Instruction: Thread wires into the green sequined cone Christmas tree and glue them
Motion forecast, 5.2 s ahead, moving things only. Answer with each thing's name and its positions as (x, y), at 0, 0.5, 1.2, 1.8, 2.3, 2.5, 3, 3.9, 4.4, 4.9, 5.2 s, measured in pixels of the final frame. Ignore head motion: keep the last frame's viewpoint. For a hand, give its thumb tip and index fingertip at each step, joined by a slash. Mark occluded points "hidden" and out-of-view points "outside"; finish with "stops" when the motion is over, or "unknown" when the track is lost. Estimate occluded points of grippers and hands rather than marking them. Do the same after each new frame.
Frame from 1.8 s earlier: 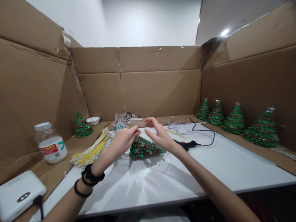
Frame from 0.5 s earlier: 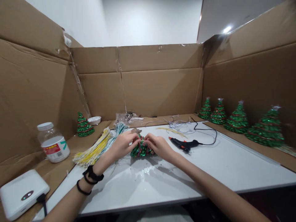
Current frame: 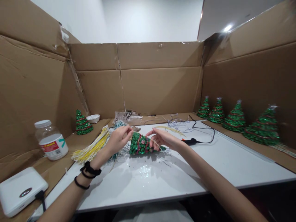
thin yellow and white wire: (141, 135) (140, 135) (143, 141) hidden hidden hidden hidden hidden hidden hidden hidden
left hand: (133, 132)/(132, 135) (130, 130)/(131, 131) (136, 141)/(141, 142) (137, 144)/(135, 150) (139, 138)/(142, 144) (138, 138)/(143, 140) (139, 139)/(146, 140) (139, 137)/(145, 140) (140, 138)/(145, 141) (137, 144)/(138, 146) (142, 147)/(143, 147)
right hand: (152, 128)/(146, 137) (148, 139)/(150, 145) (144, 141)/(146, 144) (149, 148)/(149, 151) (150, 145)/(150, 147) (151, 145)/(150, 148) (150, 144)/(148, 146) (152, 142)/(151, 143) stops

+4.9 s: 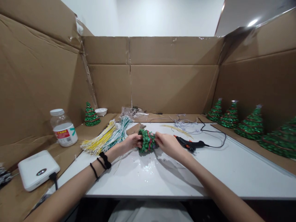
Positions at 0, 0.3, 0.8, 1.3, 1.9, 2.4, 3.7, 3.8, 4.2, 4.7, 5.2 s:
thin yellow and white wire: hidden hidden hidden (136, 133) (137, 135) hidden hidden hidden (131, 131) (133, 135) (131, 141)
left hand: (143, 139)/(144, 141) (147, 143)/(149, 143) (144, 144)/(146, 145) (138, 141)/(136, 143) (134, 143)/(138, 146) (143, 140)/(145, 142) (141, 142)/(144, 143) (141, 142)/(144, 143) (139, 140)/(140, 143) (138, 142)/(137, 149) (128, 143)/(128, 149)
right hand: (158, 139)/(158, 142) (158, 138)/(158, 142) (156, 144)/(147, 132) (156, 143)/(147, 132) (156, 141)/(158, 147) (155, 140)/(154, 144) (154, 138)/(154, 142) (154, 138)/(153, 142) (154, 135)/(155, 140) (154, 134)/(157, 140) (154, 132)/(156, 138)

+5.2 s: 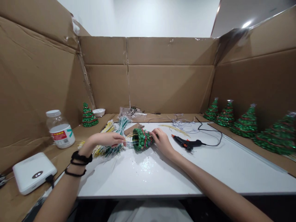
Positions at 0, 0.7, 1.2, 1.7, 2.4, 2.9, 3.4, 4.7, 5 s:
green sequined cone Christmas tree: (144, 139) (145, 139) (144, 139) (144, 140) (144, 141) (145, 141) (146, 140) (151, 141) (152, 142)
black hot glue gun: (187, 144) (187, 144) (187, 144) (187, 144) (187, 144) (187, 144) (182, 142) (163, 129) (162, 130)
thin yellow and white wire: (129, 142) hidden hidden (118, 174) hidden hidden (113, 172) (127, 168) (128, 169)
left hand: (126, 144)/(126, 149) (137, 139)/(138, 145) (143, 141)/(146, 140) (141, 142)/(145, 138) (142, 144)/(146, 141) (141, 143)/(146, 139) (141, 143)/(144, 140) (150, 141)/(150, 140) (150, 142)/(152, 141)
right hand: (152, 132)/(154, 138) (151, 133)/(153, 138) (150, 134)/(151, 139) (148, 135)/(149, 140) (149, 135)/(149, 141) (151, 131)/(153, 139) (192, 145)/(181, 142) (158, 134)/(158, 134) (159, 135)/(160, 136)

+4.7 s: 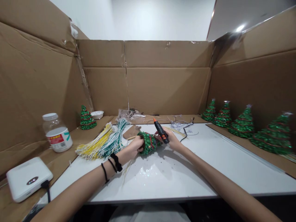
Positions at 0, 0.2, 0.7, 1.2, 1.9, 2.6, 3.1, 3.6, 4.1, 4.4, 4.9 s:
black hot glue gun: (161, 131) (161, 132) (179, 137) (173, 146) (173, 146) (173, 146) (172, 146) (181, 137) (190, 145) stops
thin yellow and white wire: (126, 171) (127, 173) (125, 175) (125, 175) (124, 178) (124, 178) (124, 178) (119, 178) (116, 178) (115, 177) (117, 174)
right hand: (157, 136)/(157, 136) (157, 138)/(158, 139) (174, 137)/(178, 141) (170, 149)/(178, 151) (170, 149)/(178, 151) (170, 150)/(177, 152) (170, 150)/(178, 152) (185, 143)/(184, 141) (169, 135)/(165, 134) (154, 135)/(156, 137) (153, 136)/(155, 139)

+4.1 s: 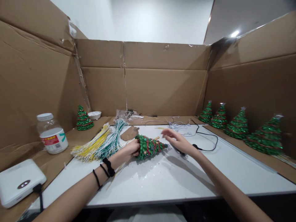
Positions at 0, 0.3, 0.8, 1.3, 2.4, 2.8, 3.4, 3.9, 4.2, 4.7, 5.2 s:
right hand: (167, 136)/(162, 135) (151, 136)/(153, 138) (151, 137)/(152, 141) (152, 135)/(151, 138) (150, 146)/(145, 139) stops

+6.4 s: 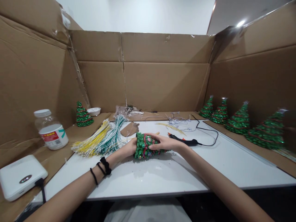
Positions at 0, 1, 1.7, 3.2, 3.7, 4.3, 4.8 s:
wooden-handled awl: (157, 133) (157, 133) (157, 133) (160, 130) (156, 136) (161, 125) (167, 127)
left hand: (148, 147)/(150, 142) (149, 146)/(150, 143) (148, 148)/(149, 141) (141, 150)/(147, 145) (142, 150)/(147, 148) (145, 143)/(148, 145) (145, 136)/(149, 140)
right hand: (150, 148)/(142, 135) (150, 149)/(142, 136) (151, 148)/(142, 136) (161, 132)/(158, 133) (158, 137)/(159, 140) (166, 117)/(166, 123) (168, 118)/(167, 125)

